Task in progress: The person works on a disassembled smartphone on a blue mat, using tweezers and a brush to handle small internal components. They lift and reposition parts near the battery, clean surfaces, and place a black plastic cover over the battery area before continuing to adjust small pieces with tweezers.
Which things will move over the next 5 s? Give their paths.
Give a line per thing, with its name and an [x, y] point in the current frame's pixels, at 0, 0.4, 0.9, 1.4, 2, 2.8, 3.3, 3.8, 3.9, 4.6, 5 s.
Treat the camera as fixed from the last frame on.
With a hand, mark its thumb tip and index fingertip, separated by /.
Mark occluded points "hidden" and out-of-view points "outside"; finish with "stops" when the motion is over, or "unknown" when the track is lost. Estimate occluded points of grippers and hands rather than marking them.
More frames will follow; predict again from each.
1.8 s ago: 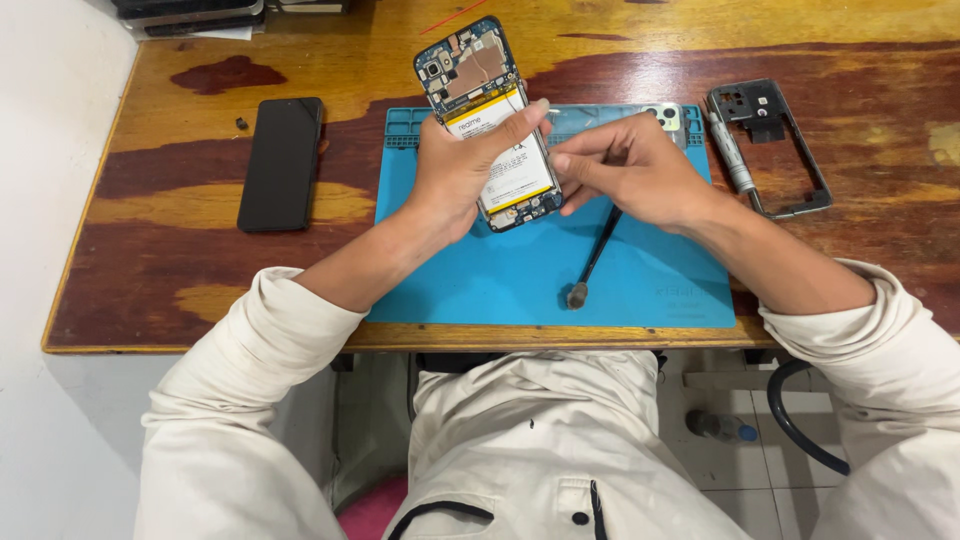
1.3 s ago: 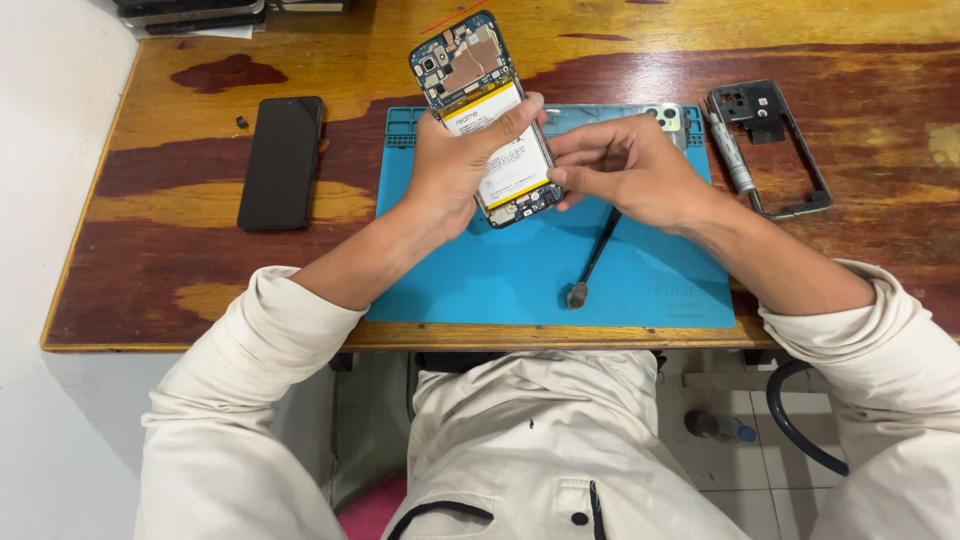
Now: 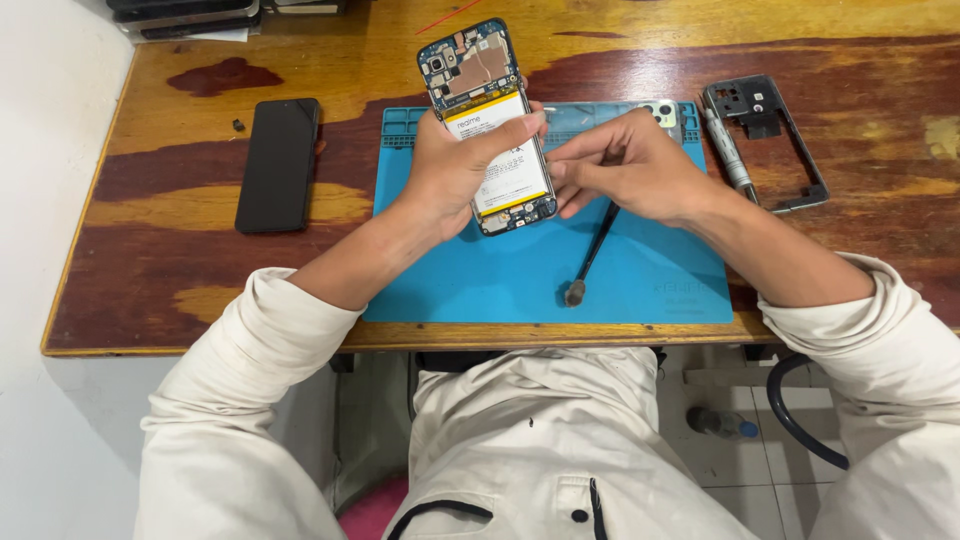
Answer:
opened smartphone with exposed white battery: [487, 127] [495, 129] [506, 125] [447, 103] [437, 115] [444, 126] [451, 141] [450, 145] [447, 146] [419, 152] [409, 126]
left hand: [529, 125]/[526, 94] [538, 122]/[539, 102] [545, 119]/[548, 108] [488, 99]/[494, 85] [464, 88]/[481, 84] [476, 116]/[485, 98] [484, 131]/[492, 106] [486, 145]/[494, 124] [486, 145]/[494, 124] [460, 147]/[467, 134] [445, 110]/[463, 100]
right hand: [560, 170]/[543, 167] [562, 163]/[550, 170] [553, 145]/[552, 172] [510, 131]/[512, 158] [491, 134]/[505, 172] [499, 140]/[513, 179] [506, 137]/[519, 163] [506, 124]/[503, 127] [502, 125]/[502, 134] [477, 125]/[480, 146] [497, 144]/[487, 164]

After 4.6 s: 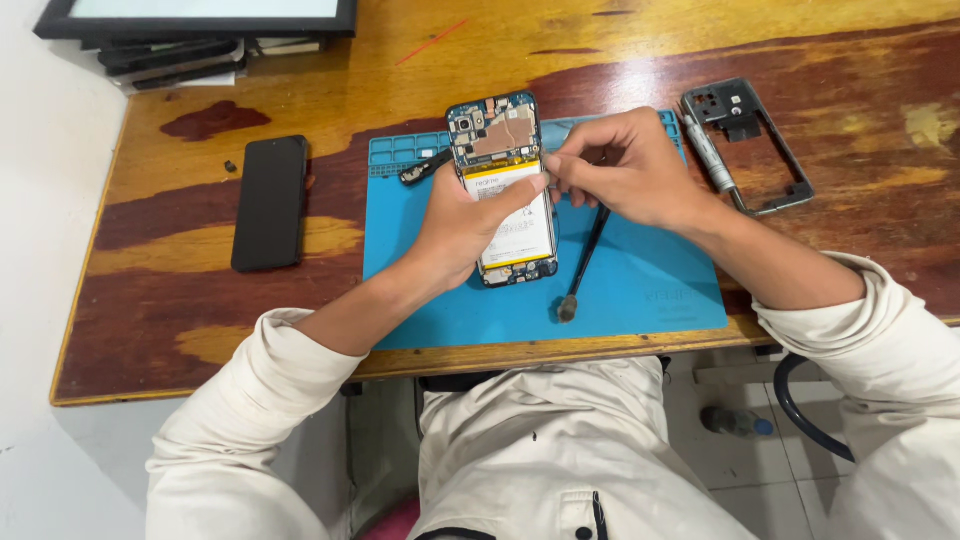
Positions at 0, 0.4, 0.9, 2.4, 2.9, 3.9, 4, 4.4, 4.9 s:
opened smartphone with exposed white battery: [502, 189] [493, 168] [480, 136] [471, 126] [460, 120] [459, 112] stops
left hand: [541, 183]/[543, 170] [528, 153]/[538, 142] [511, 112]/[522, 100] [516, 112]/[516, 91] [507, 108]/[503, 88] [512, 95]/[502, 74] [512, 94]/[502, 71] [515, 89]/[499, 64] [521, 94]/[502, 65]
right hand: [551, 162]/[552, 179] [568, 177]/[557, 194] [555, 177]/[553, 182] [545, 169]/[547, 172] [552, 173]/[536, 166] [563, 175]/[541, 158] [559, 172]/[541, 157] [561, 166]/[542, 148] [563, 165]/[544, 150]

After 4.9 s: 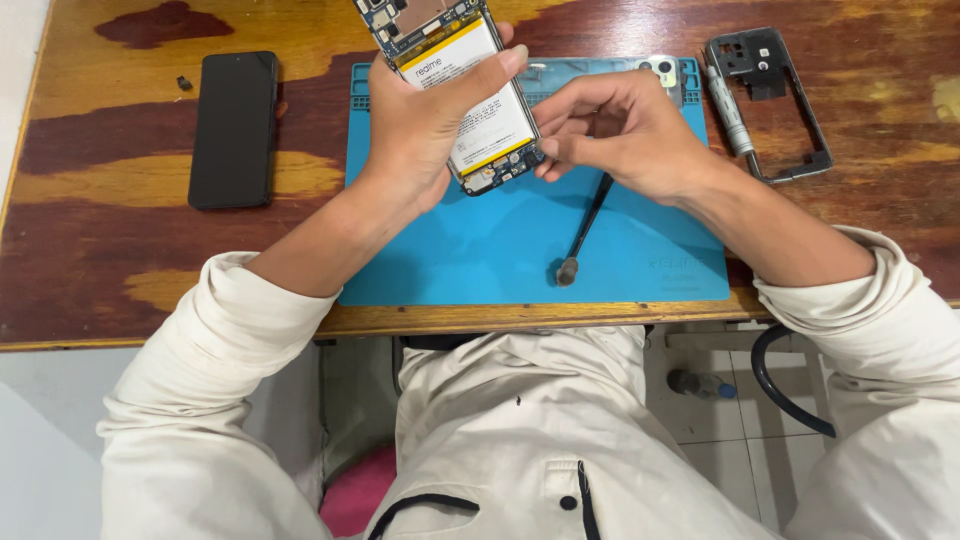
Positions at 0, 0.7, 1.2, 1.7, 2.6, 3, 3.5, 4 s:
opened smartphone with exposed white battery: [447, 77] [456, 78] [457, 80] [457, 79] [455, 69] [458, 69] [467, 73] [462, 52]
left hand: [513, 66]/[494, 29] [514, 66]/[507, 32] [512, 62]/[505, 33] [514, 68]/[504, 31] [510, 54]/[503, 21] [513, 54]/[503, 22] [519, 53]/[516, 30] [493, 58]/outside
right hand: [551, 144]/[532, 125] [554, 140]/[537, 129] [549, 132]/[533, 131] [546, 129]/[538, 137] [549, 130]/[535, 121] [545, 123]/[537, 126] [548, 118]/[532, 116] [538, 104]/[521, 103]

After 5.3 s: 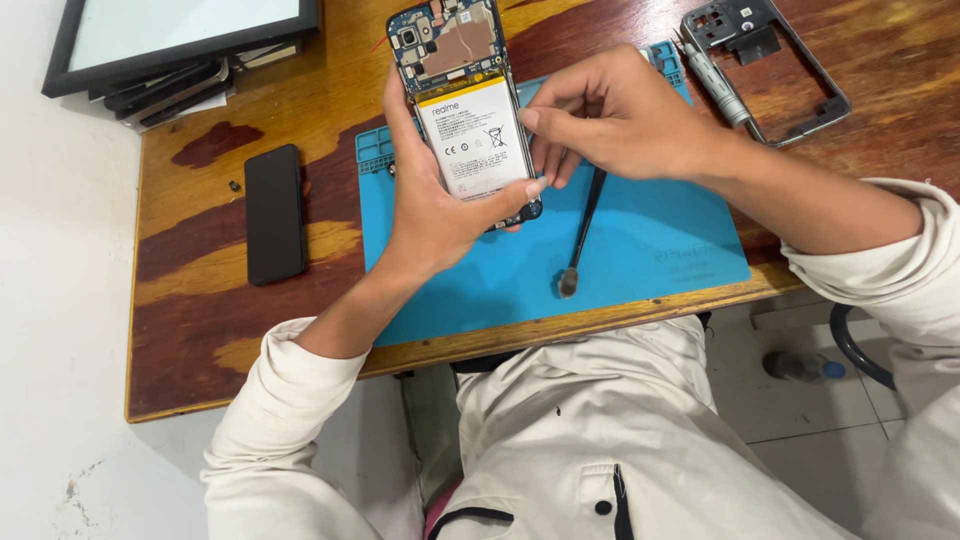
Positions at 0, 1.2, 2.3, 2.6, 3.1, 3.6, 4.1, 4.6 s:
opened smartphone with exposed white battery: [466, 116] [467, 121] [474, 138] [483, 140] [491, 151] [484, 153] [492, 162] [494, 164]
left hand: [532, 181]/[414, 52] [533, 191]/[417, 60] [537, 205]/[427, 77] [541, 205]/[443, 68] [543, 220]/[460, 76] [535, 211]/[457, 79] [536, 224]/[462, 93] [543, 225]/[462, 91]
right hand: [527, 118]/[524, 144] [530, 126]/[526, 145] [528, 114]/[522, 127] [533, 114]/[533, 129] [540, 119]/[549, 140] [544, 61]/[528, 109] [545, 61]/[531, 90] [542, 70]/[531, 93]

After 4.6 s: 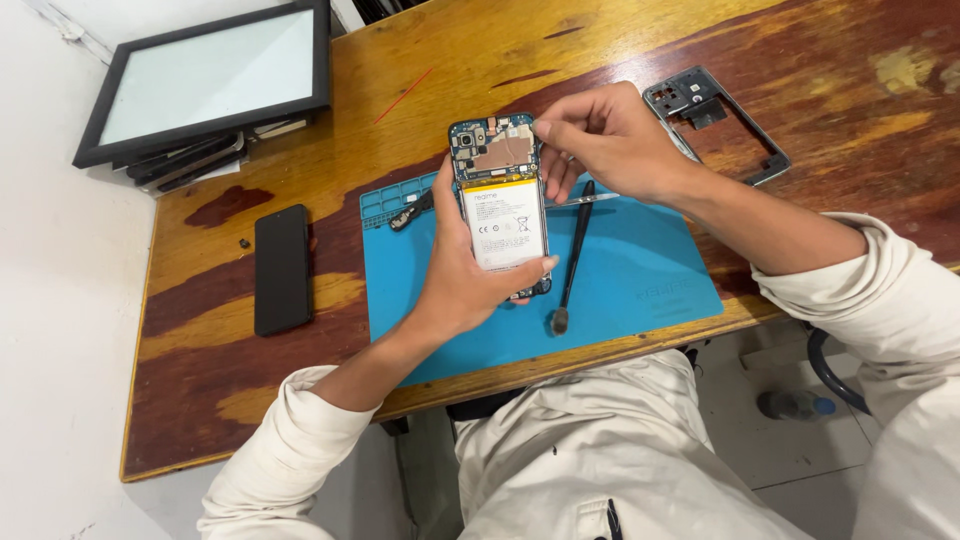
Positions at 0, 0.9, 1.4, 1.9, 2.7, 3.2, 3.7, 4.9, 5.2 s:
right hand: [540, 129]/[531, 148] [543, 129]/[534, 149] [543, 127]/[543, 154] [540, 126]/[537, 151] [541, 145]/[525, 152] [540, 145]/[526, 150] [539, 145]/[526, 152] [532, 155]/[524, 155] [534, 158]/[520, 153]

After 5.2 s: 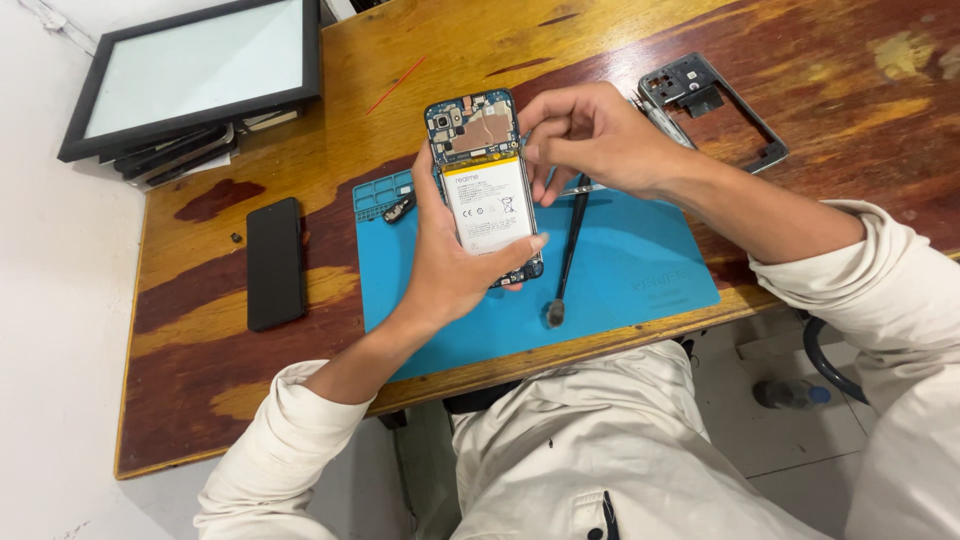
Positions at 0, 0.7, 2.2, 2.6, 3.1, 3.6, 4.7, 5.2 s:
opened smartphone with exposed white battery: [485, 189] [469, 159] [479, 289] [483, 296] stops
left hand: [534, 243]/[449, 136] [512, 192]/[438, 117] [468, 338]/[426, 261] [506, 362]/[446, 270] [580, 355]/[516, 288] [570, 343]/[518, 290] [576, 340]/[523, 286] [573, 337]/[520, 282]
right hand: [528, 151]/[514, 146] [509, 196]/[499, 138] [548, 326]/[507, 240] [577, 320]/[527, 241] [539, 248]/[533, 244] [530, 249]/[529, 246] [486, 256]/[491, 252] [472, 258]/[480, 254]

